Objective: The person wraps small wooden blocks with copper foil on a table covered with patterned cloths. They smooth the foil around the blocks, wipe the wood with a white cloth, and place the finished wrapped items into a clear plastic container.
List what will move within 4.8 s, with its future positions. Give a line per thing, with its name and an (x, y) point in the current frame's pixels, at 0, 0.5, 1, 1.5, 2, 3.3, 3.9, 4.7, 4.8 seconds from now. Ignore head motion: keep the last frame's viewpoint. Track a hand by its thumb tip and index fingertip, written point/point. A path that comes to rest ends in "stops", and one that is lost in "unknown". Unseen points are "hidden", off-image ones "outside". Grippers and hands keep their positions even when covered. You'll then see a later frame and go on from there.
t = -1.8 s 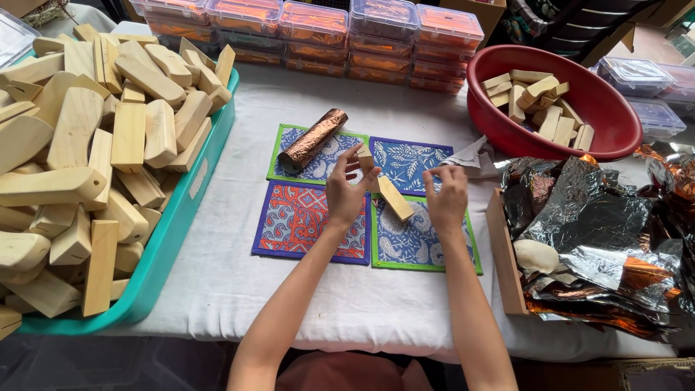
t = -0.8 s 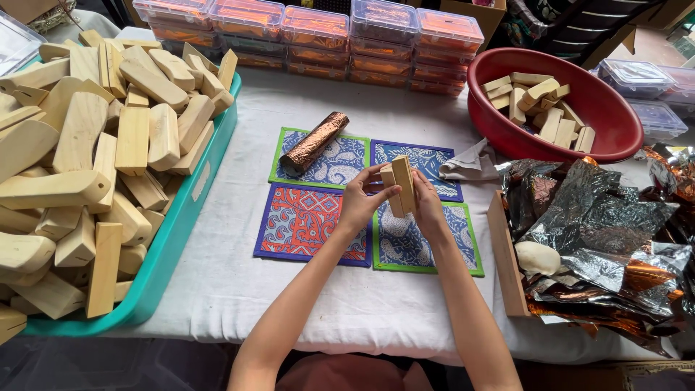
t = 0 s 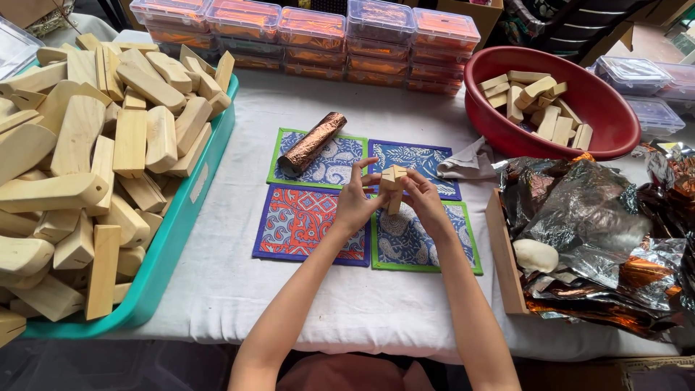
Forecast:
small wooden block: (388, 186) (388, 188) (398, 177) (396, 193) stops
small wooden block: (396, 189) (397, 190) (406, 180) (396, 200) stops
copper and silver foil sheet: (583, 204) (583, 204) (583, 204) (583, 204) (583, 204) (581, 218) (542, 90) (384, 160) (387, 158)
left hand: (396, 196)/(374, 160) (397, 198)/(377, 160) (402, 203)/(379, 170) (385, 211)/(379, 190) (381, 213)/(382, 190) (383, 214)/(382, 190) (386, 213)/(380, 181) (365, 161)/(336, 147) (368, 162)/(343, 147)
right hand: (404, 178)/(398, 169) (391, 194)/(391, 170) (423, 171)/(415, 161) (403, 209)/(404, 185) (405, 216)/(403, 192) (609, 195)/(615, 189) (611, 116)/(621, 117) (424, 181)/(435, 180) (425, 181)/(434, 180)

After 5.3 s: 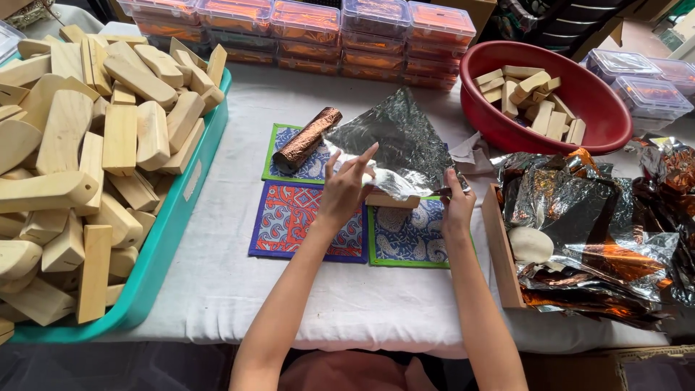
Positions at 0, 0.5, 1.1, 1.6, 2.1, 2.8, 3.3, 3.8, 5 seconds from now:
small wooden block: (391, 198) (390, 194) (391, 193) (393, 192) (448, 163) (393, 186) (399, 179) (394, 199) (388, 201)
small wooden block: (391, 201) (390, 200) (391, 199) (392, 199) (443, 167) (388, 191) (397, 184) (394, 204) (388, 209)
copper and silver foil sheet: (395, 147) (357, 152) (384, 142) (370, 130) (385, 167) (375, 176) (382, 169) (386, 176) (386, 176)
left hand: (378, 185)/(374, 144) (378, 169)/(340, 131) (408, 209)/(412, 170) (375, 173)/(380, 144) (409, 219)/(402, 181) (386, 213)/(374, 201) (376, 197)/(364, 166) (388, 193)/(385, 172) (374, 226)/(382, 192)
right hand: (452, 170)/(446, 174) (366, 220)/(388, 169) (408, 186)/(407, 179) (393, 208)/(397, 185) (436, 177)/(454, 164) (397, 206)/(389, 193) (397, 198)/(404, 175) (394, 218)/(394, 193) (392, 222)/(396, 196)

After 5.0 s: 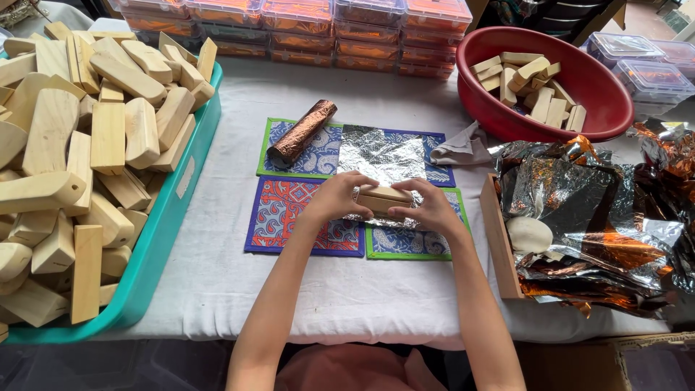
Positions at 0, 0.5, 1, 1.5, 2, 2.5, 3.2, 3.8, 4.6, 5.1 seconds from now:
small wooden block: (384, 194) (385, 194) (396, 193) (398, 193) (383, 193) hidden hidden hidden hidden hidden
small wooden block: (384, 202) (385, 201) (396, 200) (398, 198) (383, 197) hidden hidden hidden hidden hidden
left hand: (370, 220)/(378, 185) (370, 217)/(370, 186) (379, 223)/(378, 215) (386, 206)/(379, 200) (375, 212)/(373, 190) (373, 198)/(369, 197) (385, 219)/(389, 196) (383, 201)/(381, 187) (348, 181)/(343, 159) (378, 208)/(379, 182)
right hand: (388, 216)/(392, 190) (391, 219)/(392, 189) (392, 216)/(393, 186) (389, 223)/(390, 186) (394, 209)/(392, 187) (391, 213)/(390, 199) (393, 203)/(391, 197) stops

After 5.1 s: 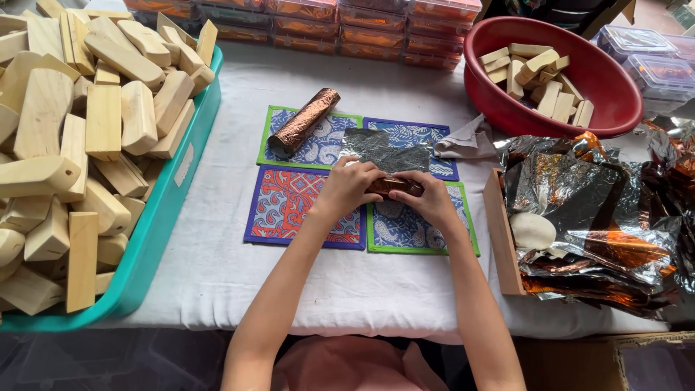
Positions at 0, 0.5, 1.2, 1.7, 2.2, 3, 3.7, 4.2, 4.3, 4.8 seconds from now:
copper and silver foil sheet: (386, 168) (386, 175) (386, 182) (386, 184) (388, 186) (386, 184) (381, 188) (389, 182) (395, 175) (405, 152)
left hand: (381, 200)/(382, 174) (381, 202)/(381, 176) (384, 209)/(372, 184) (390, 203)/(371, 188) (378, 205)/(373, 168) (382, 201)/(368, 179) (383, 204)/(365, 178) (383, 195)/(371, 179) (385, 189)/(373, 178) (394, 166)/(393, 172)
right hand: (391, 196)/(396, 174) (388, 209)/(392, 174) (392, 206)/(394, 182) (396, 206)/(399, 181) (398, 205)/(404, 184) (396, 196)/(401, 156) (385, 207)/(385, 175) (398, 176)/(413, 146) (428, 162)/(441, 139) (408, 170)/(404, 161)

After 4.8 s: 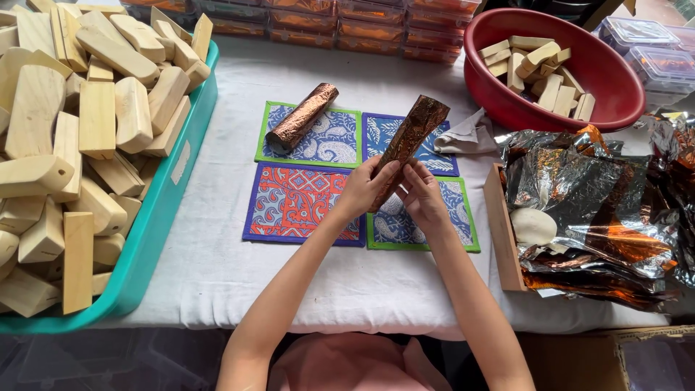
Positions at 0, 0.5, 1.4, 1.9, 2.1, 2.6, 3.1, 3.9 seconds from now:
copper and silver foil sheet: (405, 149) (403, 152) (391, 183) (393, 189) (396, 190) (397, 187) (398, 188) (397, 171)
left hand: (395, 163)/(393, 169) (404, 175)/(397, 161) (397, 185)/(388, 176) (397, 201)/(389, 184) (393, 205)/(391, 181) (387, 199)/(389, 178) (395, 202)/(391, 181) (396, 190)/(387, 167)
right hand: (408, 168)/(404, 159) (420, 162)/(416, 158) (399, 183)/(400, 170) (400, 179)/(403, 168) (409, 174)/(414, 164) (437, 153)/(440, 160) (418, 171)/(424, 165) (454, 152)/(450, 147)

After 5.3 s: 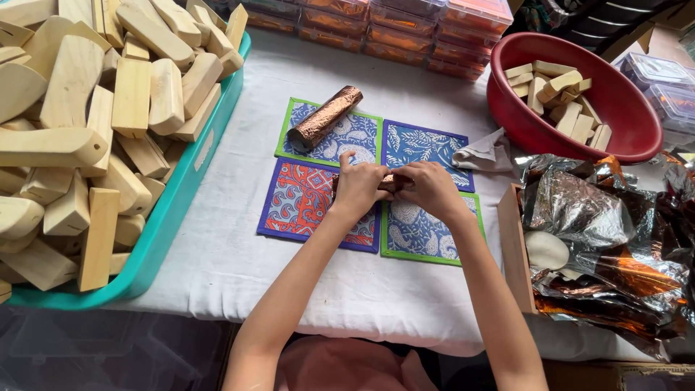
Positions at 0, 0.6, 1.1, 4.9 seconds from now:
copper and silver foil sheet: (388, 182) (350, 134) (331, 128) (344, 124)
left hand: (392, 197)/(387, 178) (346, 150)/(333, 126) (329, 138)/(313, 112) (377, 169)/(381, 157)
right hand: (399, 194)/(395, 173) (366, 138)/(361, 109) (349, 131)/(340, 111) outside

